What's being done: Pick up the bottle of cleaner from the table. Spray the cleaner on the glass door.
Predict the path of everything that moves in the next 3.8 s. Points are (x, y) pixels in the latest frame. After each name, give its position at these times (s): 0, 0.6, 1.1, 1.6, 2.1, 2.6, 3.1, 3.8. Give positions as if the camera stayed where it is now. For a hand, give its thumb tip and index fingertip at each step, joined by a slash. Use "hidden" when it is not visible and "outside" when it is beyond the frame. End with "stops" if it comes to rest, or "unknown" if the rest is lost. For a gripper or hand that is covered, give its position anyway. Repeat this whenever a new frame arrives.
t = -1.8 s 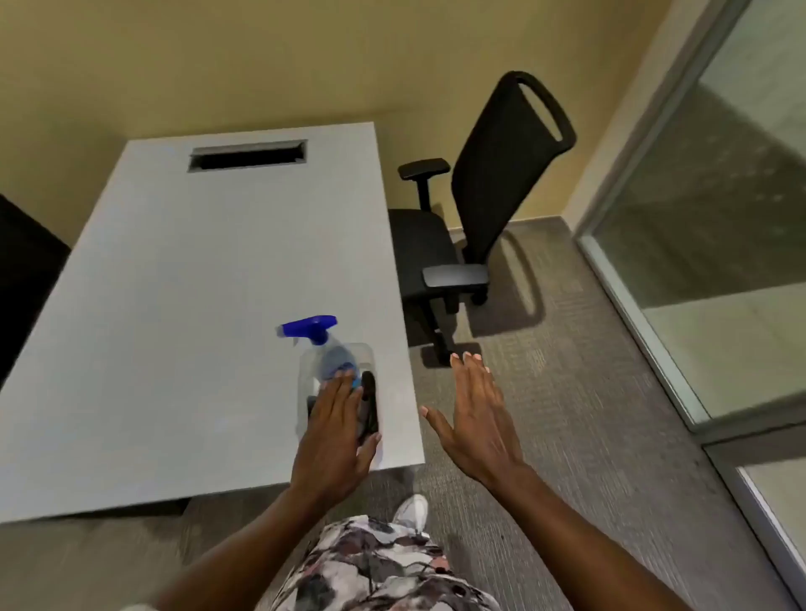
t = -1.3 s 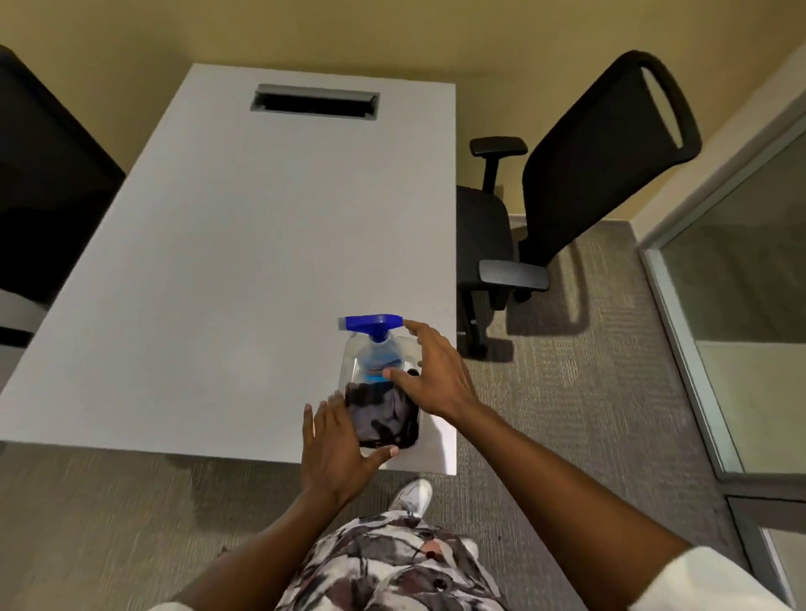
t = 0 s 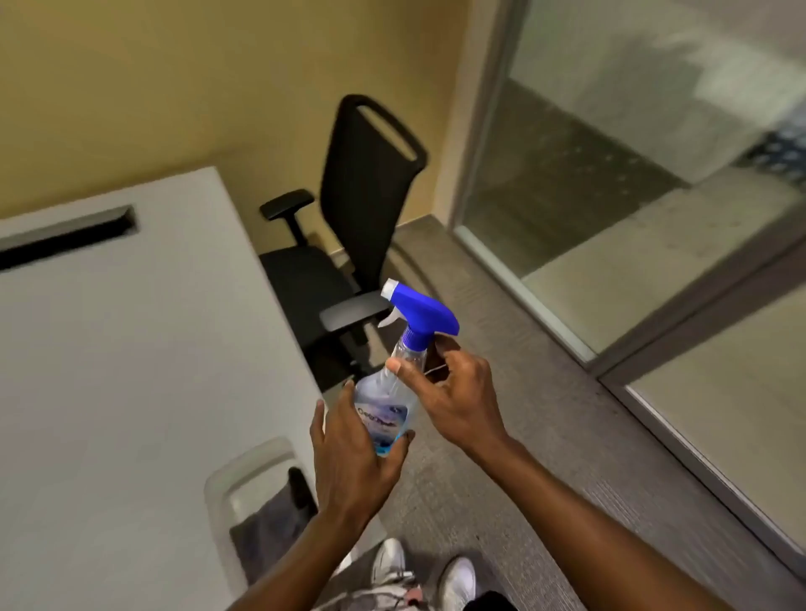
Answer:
clear spray bottle with blue trigger head: (395, 378) (751, 381) outside outside outside outside outside outside
left hand: (408, 431)/(358, 389) (698, 451)/(717, 376) unknown
right hand: (392, 359)/(409, 355) outside unknown

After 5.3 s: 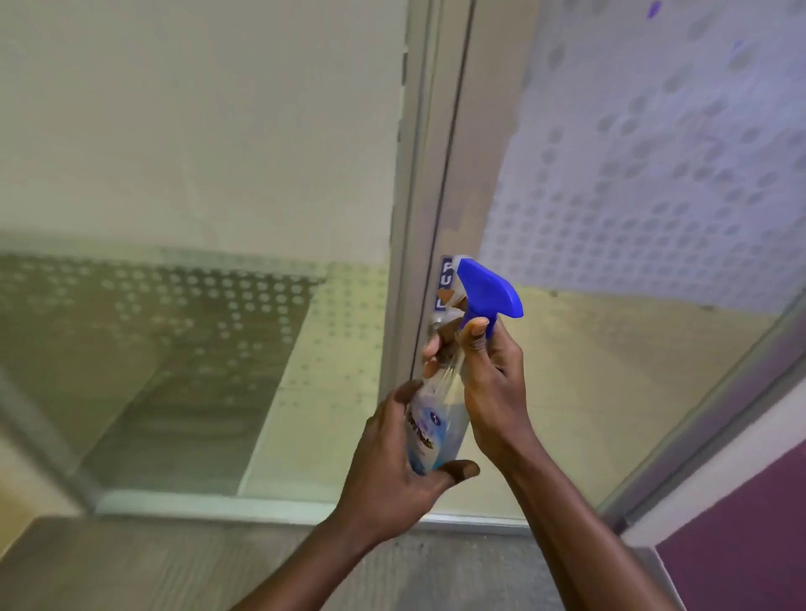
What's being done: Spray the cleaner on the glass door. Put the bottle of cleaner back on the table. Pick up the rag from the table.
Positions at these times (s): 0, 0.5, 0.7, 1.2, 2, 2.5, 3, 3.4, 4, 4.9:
clear spray bottle with blue trigger head: (450, 384) (331, 539) outside outside hidden hidden hidden hidden hidden hidden
left hand: (480, 467)/(423, 381) (382, 605)/(293, 537) outside unknown
right hand: (474, 308)/(440, 307) (310, 496)/(292, 472) outside unknown

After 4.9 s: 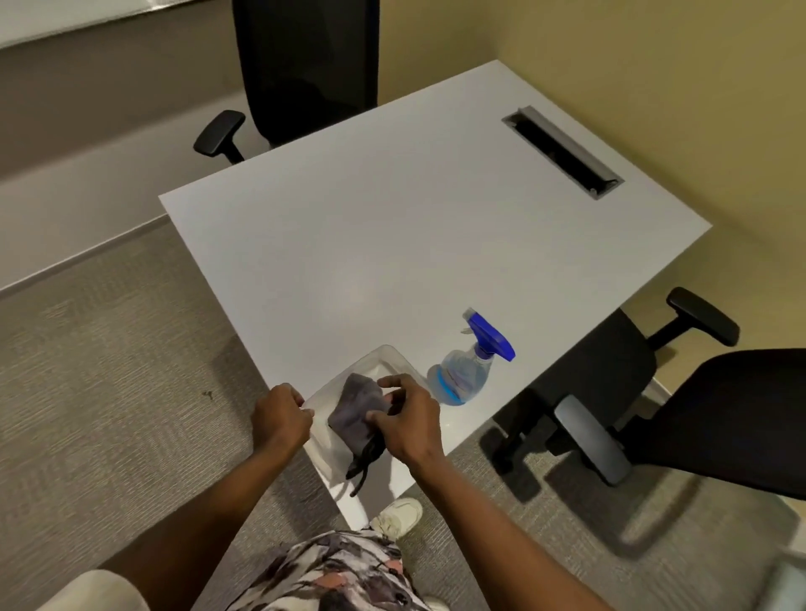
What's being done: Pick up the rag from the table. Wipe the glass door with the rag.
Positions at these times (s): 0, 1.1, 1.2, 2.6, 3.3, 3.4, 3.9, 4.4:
gray rag with black trim: (361, 420) (607, 546) (648, 584) outside hidden hidden hidden hidden
left hand: (309, 414)/(301, 408) (588, 479)/(582, 480) (630, 513)/(626, 510) outside unknown
right hand: (372, 416)/(379, 386) (661, 594)/(703, 570) outside outside unknown

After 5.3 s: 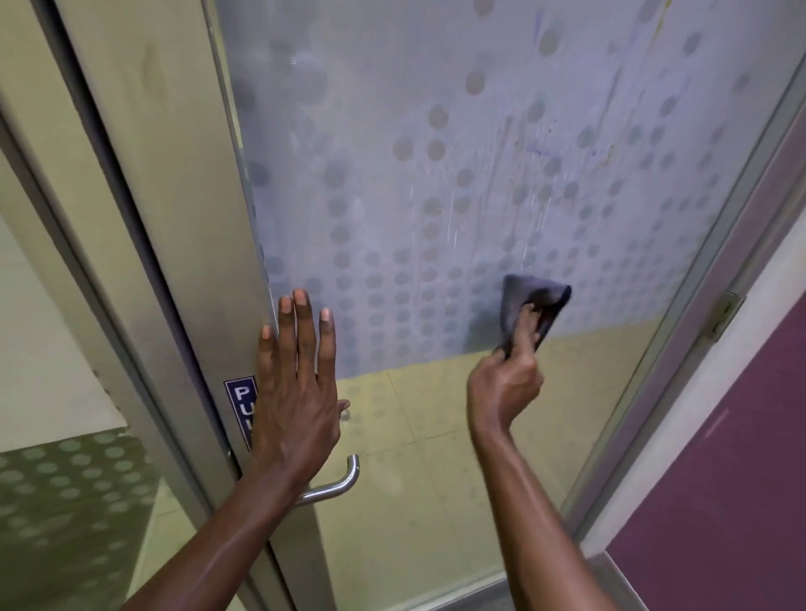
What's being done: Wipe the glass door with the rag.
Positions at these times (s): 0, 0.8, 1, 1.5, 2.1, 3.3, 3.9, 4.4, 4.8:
gray rag with black trim: (533, 310) (551, 280) (421, 327) (612, 259) (469, 216) (463, 251) (505, 285) (525, 300) (612, 226)
left hand: (346, 399)/(314, 307) (366, 395)/(317, 309) (367, 396)/(318, 312) (365, 399)/(317, 313) (380, 391)/(325, 309) (392, 367)/(348, 296) (421, 348)/(379, 274) (450, 355)/(428, 281) (497, 353)/(483, 277)
right hand: (498, 361)/(525, 307) (509, 330)/(533, 277) (430, 367)/(399, 328) (576, 299)/(606, 252) (473, 287)/(457, 215) (478, 310)/(452, 251) (509, 354)/(500, 282) (523, 375)/(521, 297) (585, 301)/(604, 229)

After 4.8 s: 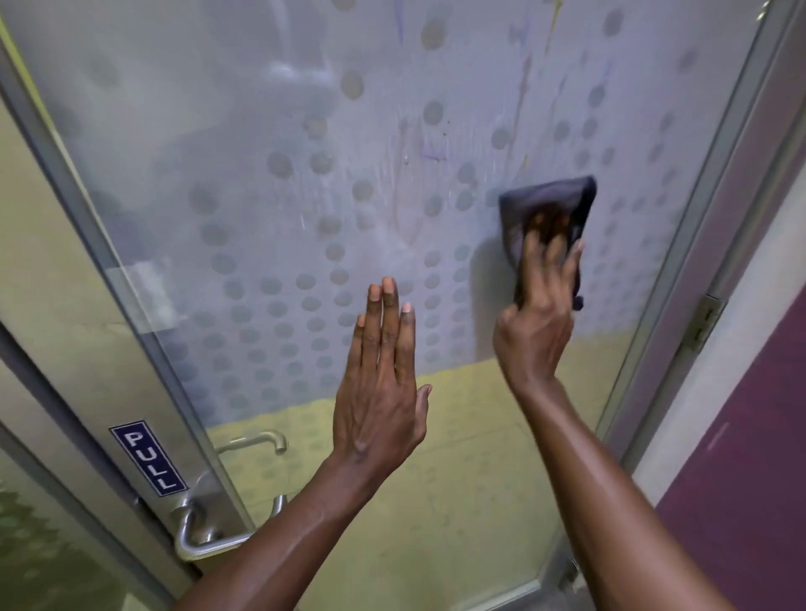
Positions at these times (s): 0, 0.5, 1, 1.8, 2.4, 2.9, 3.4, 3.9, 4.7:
gray rag with black trim: (547, 233) (507, 315) (577, 266) (543, 317) (585, 212) (571, 145) (378, 267) (327, 211) (293, 162)
left hand: (425, 381)/(394, 300) (440, 371)/(413, 295) (472, 362)/(449, 281) (517, 370)/(489, 291) (477, 361)/(441, 292) (382, 357)/(297, 306) (330, 358)/(244, 300) (305, 351)/(221, 284) (282, 322)/(190, 247)
right hand: (525, 318)/(537, 237) (515, 394)/(499, 315) (559, 341)/(569, 273) (554, 382)/(536, 322) (554, 284)/(566, 218) (532, 238)/(552, 143) (406, 311)/(350, 264) (360, 267)/(293, 209) (334, 224)/(258, 162)

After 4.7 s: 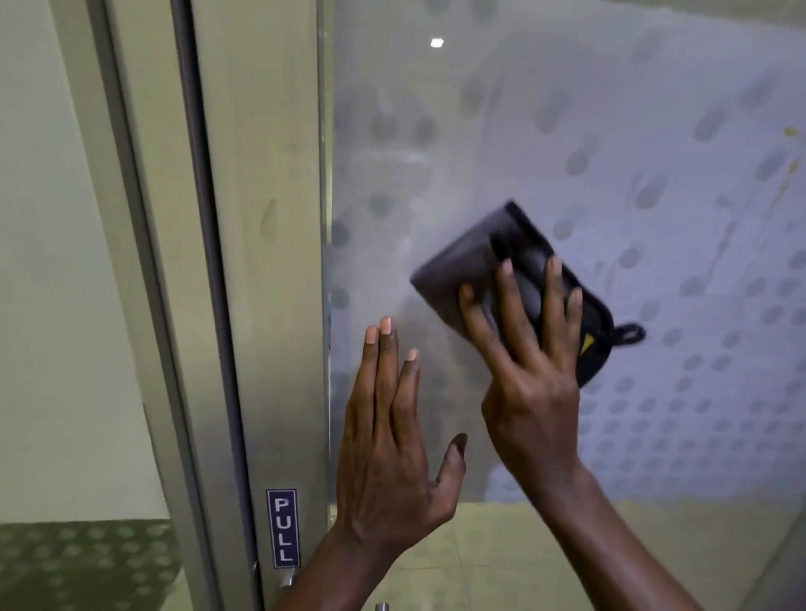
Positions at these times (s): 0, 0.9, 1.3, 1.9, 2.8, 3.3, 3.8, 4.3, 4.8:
gray rag with black trim: (510, 290) (572, 303) (616, 136) (572, 57) (496, 259) (619, 131) (775, 67) (717, 282) (760, 229)
left hand: (456, 427)/(403, 347) (517, 414)/(476, 331) (525, 394)/(462, 327) (450, 395)/(388, 332) (467, 389)/(393, 325) (545, 380)/(494, 303) (608, 363)/(567, 276) (628, 363)/(584, 273) (642, 349)/(614, 257)
right hand: (531, 347)/(483, 286) (595, 362)/(550, 300) (613, 235)/(582, 140) (566, 166)/(526, 40) (535, 321)/(465, 264) (629, 230)/(586, 137) (761, 184)/(752, 64) (715, 373)/(699, 270) (741, 332)/(752, 223)

